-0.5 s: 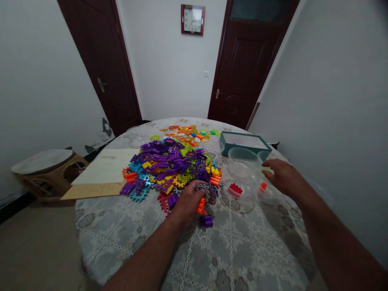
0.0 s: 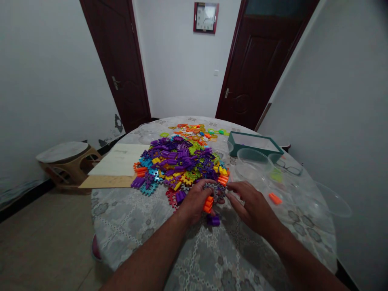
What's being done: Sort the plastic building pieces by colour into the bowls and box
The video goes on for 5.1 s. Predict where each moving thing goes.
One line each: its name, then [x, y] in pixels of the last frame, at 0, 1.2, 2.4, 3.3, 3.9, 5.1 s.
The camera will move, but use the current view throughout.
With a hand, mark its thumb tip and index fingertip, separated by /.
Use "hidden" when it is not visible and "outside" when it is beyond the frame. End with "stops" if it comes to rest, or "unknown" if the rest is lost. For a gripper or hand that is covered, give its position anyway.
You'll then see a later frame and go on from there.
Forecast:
large orange ribbed piece: [209, 205] [208, 204] [205, 200] [277, 193] stops
purple ribbed piece: [213, 220] [213, 220] [213, 220] [213, 220] [210, 207] [202, 198]
left hand: [216, 188]/[216, 182] [211, 183]/[215, 177] [203, 173]/[216, 176] [186, 195]/[179, 176] [190, 222]/[183, 185] [202, 207]/[192, 185]
right hand: [229, 197]/[224, 188] [216, 184]/[209, 182] [213, 201]/[208, 195] [230, 198]/[225, 193] [215, 210]/[212, 189] [204, 204]/[203, 189]

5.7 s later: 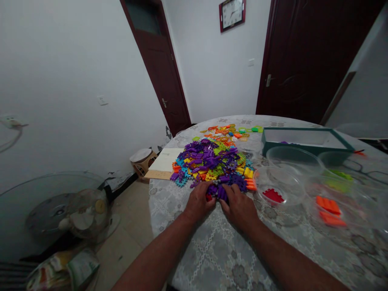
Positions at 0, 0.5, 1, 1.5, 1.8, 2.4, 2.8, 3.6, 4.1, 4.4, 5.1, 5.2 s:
left hand: [212, 199]/[215, 184] [211, 199]/[215, 187] [212, 198]/[215, 187] [213, 197]/[215, 191] [213, 199]/[217, 186] [212, 195]/[215, 188] [211, 194]/[214, 188] [210, 193]/[212, 186] [207, 190]/[207, 183] [206, 188]/[205, 180] stops
right hand: [223, 199]/[223, 186] [223, 199]/[223, 187] [222, 199]/[223, 187] [222, 199]/[223, 187] [221, 201]/[221, 188] [222, 202]/[221, 189] [222, 202]/[220, 188] [222, 200]/[222, 186] [222, 200]/[222, 186] [223, 198]/[224, 181] [226, 194]/[225, 183] [228, 193]/[225, 184]

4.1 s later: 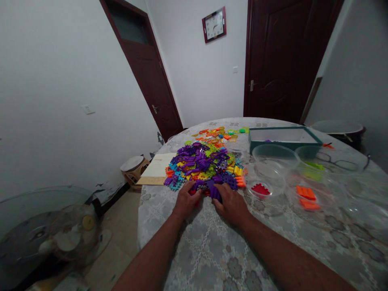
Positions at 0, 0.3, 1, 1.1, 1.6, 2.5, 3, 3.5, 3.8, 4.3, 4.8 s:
purple ribbed piece: [214, 192] [215, 191] [220, 190] [219, 192] [220, 195] [223, 177] [256, 135] hidden hidden hidden hidden
grey toothed piece: hidden hidden hidden hidden hidden hidden [202, 171] [202, 174] [209, 175] [240, 140] hidden
red toothed piece: hidden hidden hidden hidden hidden [201, 177] [203, 183] [203, 187] [204, 188] [206, 186] [206, 190]
left hand: [200, 191]/[200, 184] [199, 189]/[198, 182] [197, 190]/[197, 183] [197, 190]/[197, 182] [197, 191]/[197, 184] [199, 166]/[197, 166] [200, 169]/[201, 170] [202, 173]/[205, 169] [204, 174]/[208, 170] [207, 174]/[209, 171] [206, 178]/[210, 174]
right hand: [216, 199]/[215, 186] [216, 197]/[216, 180] [219, 193]/[217, 182] [220, 191]/[217, 183] [216, 198]/[217, 190] [218, 178]/[215, 176] [254, 131]/[257, 127] [206, 170]/[206, 170] [213, 174]/[214, 174] [246, 138]/[245, 137] [209, 165]/[208, 163]

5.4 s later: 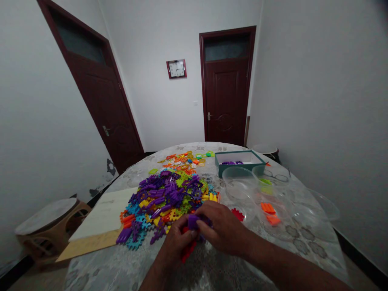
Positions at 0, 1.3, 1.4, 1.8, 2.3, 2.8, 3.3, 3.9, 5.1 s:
red toothed piece: hidden [212, 207] [221, 198] [237, 212] [237, 212] [237, 212] [237, 212] [237, 212] hidden
purple ribbed piece: hidden [184, 221] [183, 221] [186, 226] [196, 226] [223, 171] hidden hidden hidden
red toothed piece: hidden [173, 232] [171, 231] [177, 234] [180, 237] [180, 236] [185, 227] [198, 225] [229, 217]
red toothed piece: [188, 251] [183, 239] [183, 239] [189, 245] [188, 248] [189, 239] [187, 231] [194, 232] [197, 235]
left hand: [197, 231]/[199, 221] [179, 210]/[189, 212] [176, 209]/[188, 211] [180, 211]/[193, 212] [186, 212]/[196, 216] [182, 221]/[189, 215] [184, 223]/[182, 211] [192, 225]/[189, 214] [197, 227]/[193, 217]
right hand: [199, 222]/[195, 219] [214, 208]/[210, 206] [224, 199]/[222, 197] [194, 227]/[186, 221] [202, 225]/[195, 217] [227, 171]/[225, 170] [197, 224]/[194, 211] [206, 224]/[201, 218] [195, 247]/[190, 224]

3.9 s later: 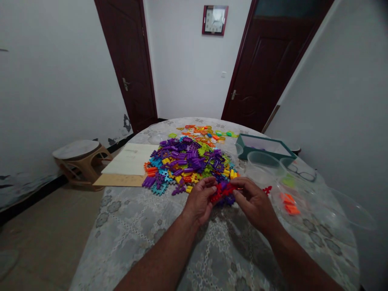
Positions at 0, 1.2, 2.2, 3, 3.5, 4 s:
red toothed piece: [227, 190] [262, 192] hidden hidden hidden hidden
red toothed piece: [216, 195] [219, 199] [235, 183] [257, 192] stops
left hand: [218, 189]/[214, 179] [225, 192]/[219, 182] [221, 188]/[216, 179] [226, 190]/[219, 180] [243, 213]/[252, 204] [258, 236]/[258, 236]
right hand: [235, 191]/[230, 186] [220, 206]/[219, 187] [244, 186]/[240, 176] [259, 180]/[256, 172] [229, 192]/[224, 186] [218, 199]/[215, 200]

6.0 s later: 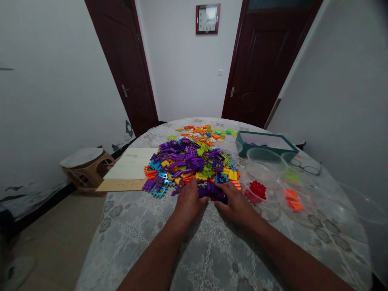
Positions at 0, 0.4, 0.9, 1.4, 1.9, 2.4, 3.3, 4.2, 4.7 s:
handful of dark purple toothed pieces: [205, 191] [209, 190] [209, 190] [205, 188] [201, 192] [195, 188] [197, 185] [202, 192] [203, 196]
dark purple toothed square: [219, 194] [221, 195] [220, 198] [215, 199] [213, 205] [226, 194] [238, 198] [225, 206] [225, 206]
left hand: [205, 199]/[200, 183] [208, 194]/[203, 181] [211, 193]/[208, 182] [212, 183]/[205, 178] [209, 186]/[203, 178] [199, 179]/[193, 173] [201, 179]/[196, 171] [208, 186]/[206, 178] [208, 188]/[209, 178]
right hand: [218, 202]/[214, 184] [218, 201]/[215, 185] [214, 203]/[212, 186] [211, 202]/[210, 183] [215, 206]/[206, 192] [228, 186]/[223, 182] [246, 200]/[234, 192] [223, 179]/[215, 168] [212, 186]/[207, 182]

